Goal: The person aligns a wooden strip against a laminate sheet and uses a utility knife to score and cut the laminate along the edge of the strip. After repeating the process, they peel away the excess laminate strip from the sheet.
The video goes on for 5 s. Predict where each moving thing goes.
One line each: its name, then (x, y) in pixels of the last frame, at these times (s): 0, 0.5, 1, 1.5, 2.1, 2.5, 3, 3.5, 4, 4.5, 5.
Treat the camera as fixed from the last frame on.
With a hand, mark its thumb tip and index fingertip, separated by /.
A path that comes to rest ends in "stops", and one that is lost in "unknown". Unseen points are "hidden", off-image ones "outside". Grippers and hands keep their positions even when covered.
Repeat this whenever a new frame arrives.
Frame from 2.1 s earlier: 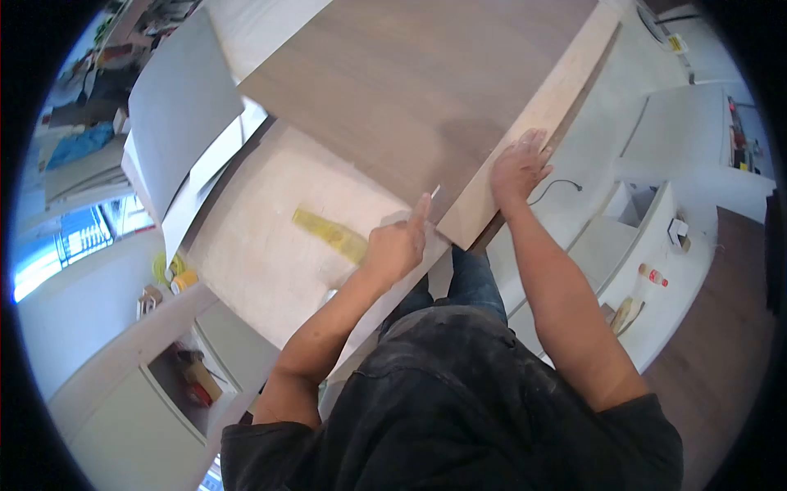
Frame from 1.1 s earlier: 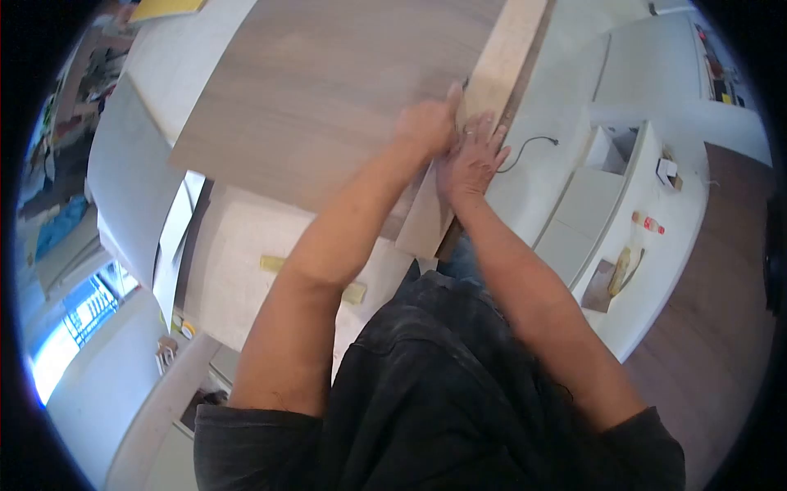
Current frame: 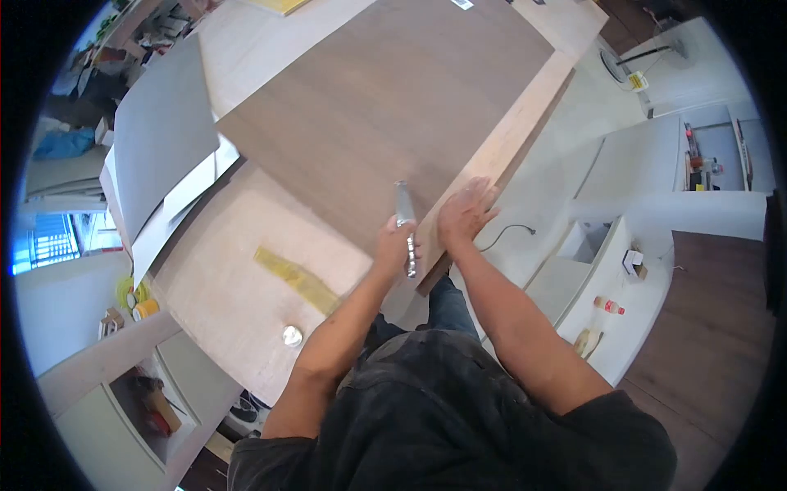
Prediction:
silver utility knife: (406, 227) (406, 224) (448, 171) (542, 57) (551, 53) (527, 78) (468, 156) (511, 82) (548, 54) stops
long light wooden strip: (498, 153) (497, 150) (507, 138) (534, 101) (539, 95) (517, 127) (509, 138) (517, 124) (531, 99) stops
left hand: (413, 221)/(413, 223) (415, 224)/(412, 230) (451, 163)/(438, 145) (542, 59)/(541, 46) (551, 55)/(551, 47) (529, 83)/(530, 70) (461, 176)/(469, 147) (511, 92)/(510, 70) (547, 55)/(545, 45) (549, 57)/(550, 47) (550, 57)/(550, 51)
right hand: (459, 193)/(480, 178) (515, 116)/(524, 103) (534, 87)/(546, 83) stops

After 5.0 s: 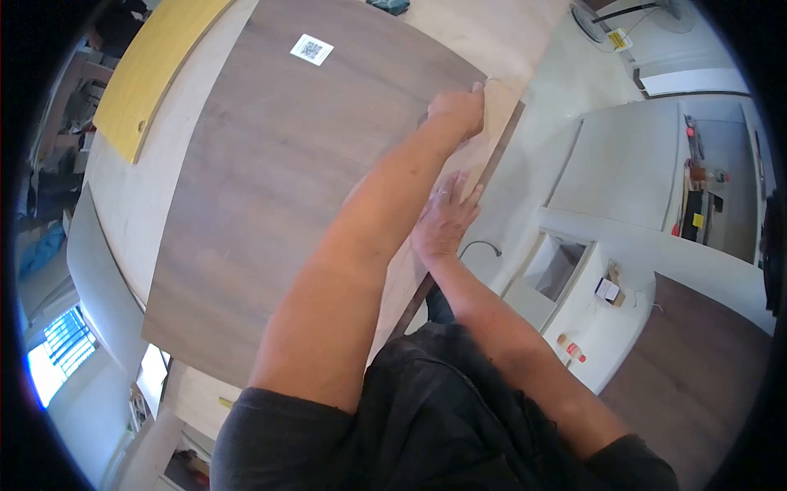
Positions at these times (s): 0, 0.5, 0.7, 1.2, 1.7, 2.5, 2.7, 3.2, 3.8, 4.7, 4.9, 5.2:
silver utility knife: (475, 99) (373, 277) (326, 364) (257, 305) stops
long light wooden strip: (429, 221) (404, 273) (399, 278) (398, 277) (390, 287) (361, 259) (360, 259) (367, 261) (376, 244) (377, 250) (353, 281) (349, 286)
brown wood-grain laminate sheet: (310, 182) (310, 182) (310, 182) (310, 182) (312, 199) (308, 191) (308, 190) (308, 190) (305, 185) (305, 187) (305, 195) (314, 196)
left hand: (471, 112)/(473, 93) (361, 310)/(369, 272) (322, 390)/(323, 359) (273, 331)/(249, 314) (402, 311)/(389, 284) (374, 286)/(358, 260) (374, 283)/(359, 257) (380, 285)/(361, 262) (382, 284)/(362, 260) (380, 289)/(358, 264) (322, 336)/(299, 312) (295, 400)/(269, 379)
right hand: (432, 198)/(455, 173) (437, 198)/(459, 176) (434, 199)/(456, 176) (433, 198)/(456, 175) (450, 203)/(483, 185) (450, 220)/(453, 230) (450, 223)/(451, 228) (450, 221)/(452, 226) (449, 223)/(452, 223) (449, 225)/(451, 227) (437, 241)/(439, 240) (403, 297)/(405, 292)

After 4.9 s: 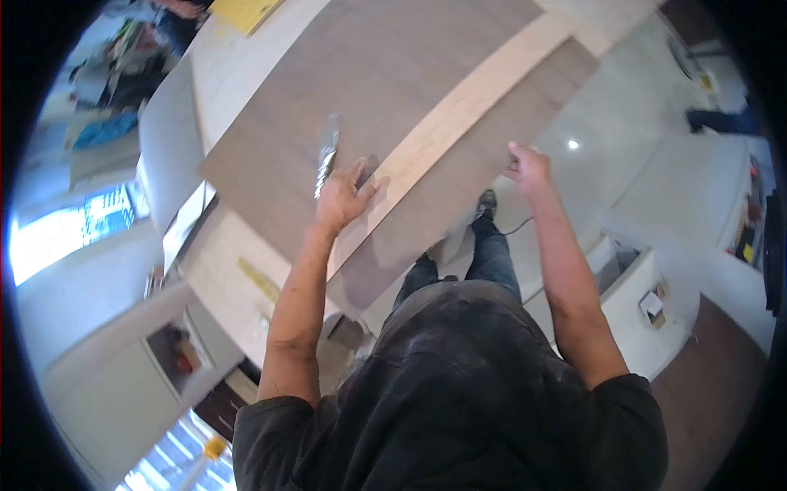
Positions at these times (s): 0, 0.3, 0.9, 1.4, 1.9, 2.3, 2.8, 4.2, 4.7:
long light wooden strip: (425, 144) (419, 152) (402, 168) (403, 166) (401, 168) (392, 176) (390, 180) (426, 144) (430, 137)
brown wood-grain laminate sheet: (393, 113) (381, 127) (365, 138) (368, 136) (368, 137) (364, 139) (362, 142) (383, 116) (372, 107)
left hand: (377, 186)/(363, 161) (317, 263)/(302, 234) (328, 289)/(305, 252) (328, 287)/(306, 253) (326, 286)/(301, 254) (321, 288)/(299, 259) (319, 293)/(299, 264) (416, 151)/(401, 127) (416, 153)/(402, 126)
right hand: (510, 142)/(511, 148) (466, 185)/(468, 188) (444, 192)/(448, 189) (445, 192)/(450, 188) (445, 192)/(451, 189) (447, 191)/(448, 188) (449, 189)/(450, 187) (465, 186)/(458, 193) (453, 164)/(454, 187)

